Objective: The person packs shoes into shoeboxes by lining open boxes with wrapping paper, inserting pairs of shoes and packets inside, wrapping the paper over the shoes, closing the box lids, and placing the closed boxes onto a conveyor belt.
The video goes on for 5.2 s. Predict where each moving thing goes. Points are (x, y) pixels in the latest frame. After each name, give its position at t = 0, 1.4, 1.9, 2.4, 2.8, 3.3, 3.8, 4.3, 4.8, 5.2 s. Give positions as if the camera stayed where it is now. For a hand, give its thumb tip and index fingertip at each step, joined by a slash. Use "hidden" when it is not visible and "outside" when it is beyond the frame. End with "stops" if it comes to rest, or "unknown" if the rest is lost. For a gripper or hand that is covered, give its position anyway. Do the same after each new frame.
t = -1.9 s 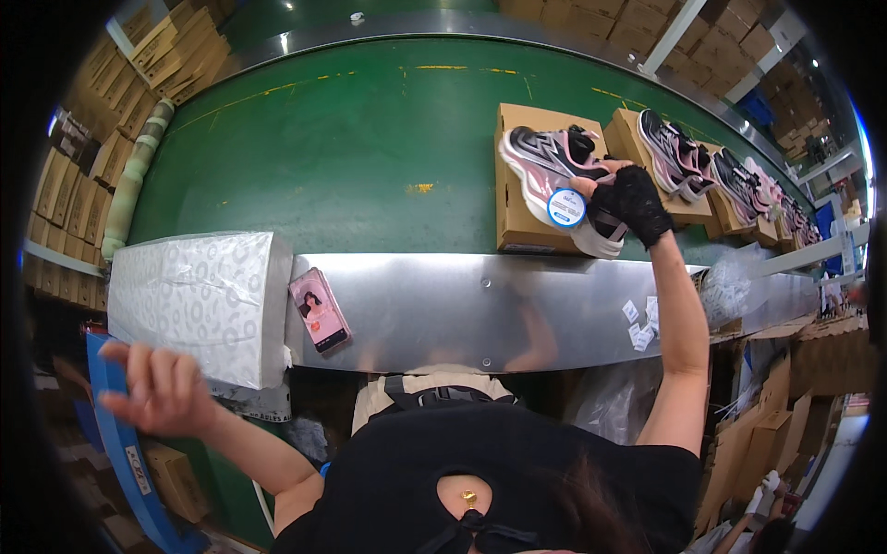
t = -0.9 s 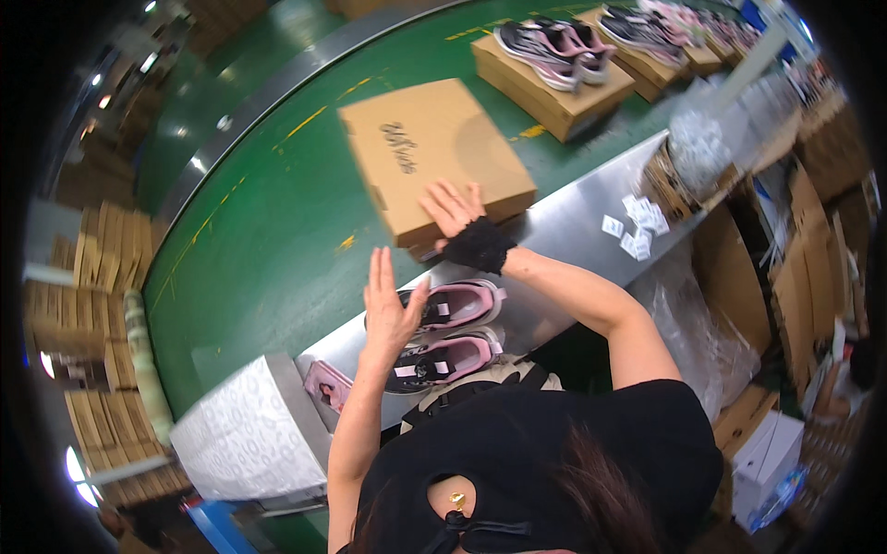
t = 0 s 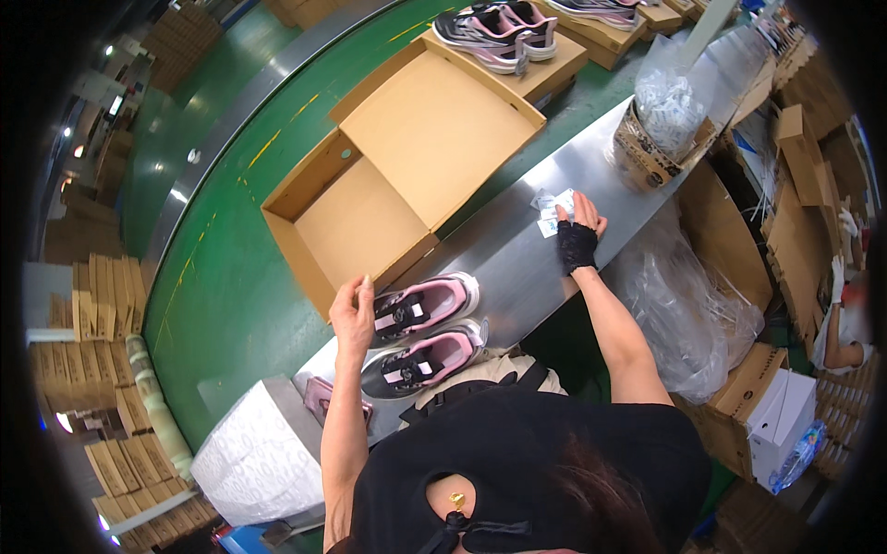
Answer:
brown 361° kids shoebox: (395, 187) (307, 249) stops
black and pink sneaker: (423, 360) (423, 360) (423, 360) (423, 360) (423, 360) (356, 373) (378, 143) hidden hidden hidden
black and pink sneaker: (419, 307) (419, 307) (419, 307) (419, 307) (419, 307) (419, 307) (419, 307) (419, 307) (419, 307) (415, 326)
white patterned wrapping paper sheet: (256, 457) (259, 465) (195, 440) (284, 248) (331, 211) (337, 199) (289, 244) (220, 258) (292, 255) (267, 298)
small white packet: (564, 204) (324, 276) (324, 276) hidden hidden hidden hidden hidden hidden hidden
left hand: (365, 283)/(362, 280) (268, 456)/(271, 457) (147, 444)/(151, 429) (300, 260)/(261, 222) (266, 309)/(262, 321) (286, 310)/(286, 307) (271, 338)/(273, 337) (278, 300)/(260, 283) (339, 282)/(316, 263) (380, 361)/(350, 319)
right hand: (561, 210)/(576, 194) (494, 245)/(493, 217) (363, 283)/(343, 248) (407, 96)/(419, 99) (558, 129)/(565, 128) (394, 374)/(395, 357) (387, 138)/(382, 148) (324, 295)/(331, 278) (437, 220)/(444, 200) (434, 290)/(433, 296)

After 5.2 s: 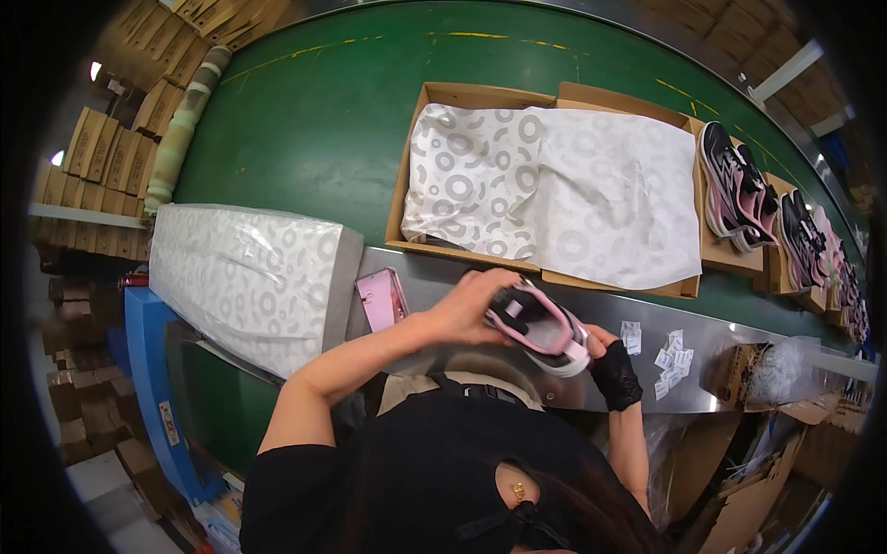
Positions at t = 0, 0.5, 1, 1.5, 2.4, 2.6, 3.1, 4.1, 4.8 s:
brown 361° kids shoebox: (547, 187) (547, 187) (530, 170) (503, 157) (592, 242) (597, 246) (592, 257) (533, 289) (543, 335)
black and pink sneaker: (534, 325) (485, 167) hidden hidden (546, 233) (548, 233) (545, 226) hidden hidden
left hand: (507, 342)/(520, 284) (466, 152)/(472, 168) (425, 175)/(443, 176) (437, 146)/(445, 172) (559, 232)/(557, 248) (561, 231)/(556, 241) (532, 290)/(514, 248) (489, 320)/(482, 305) (498, 364)/(491, 329)
right hand: (592, 331)/(577, 326) (570, 303)/(567, 293) (577, 261)/(592, 232) (573, 235)/(558, 186) (615, 346)/(625, 333) (610, 352)/(620, 335) (613, 363)/(622, 344) (576, 385)/(572, 361) (493, 206)/(529, 203)

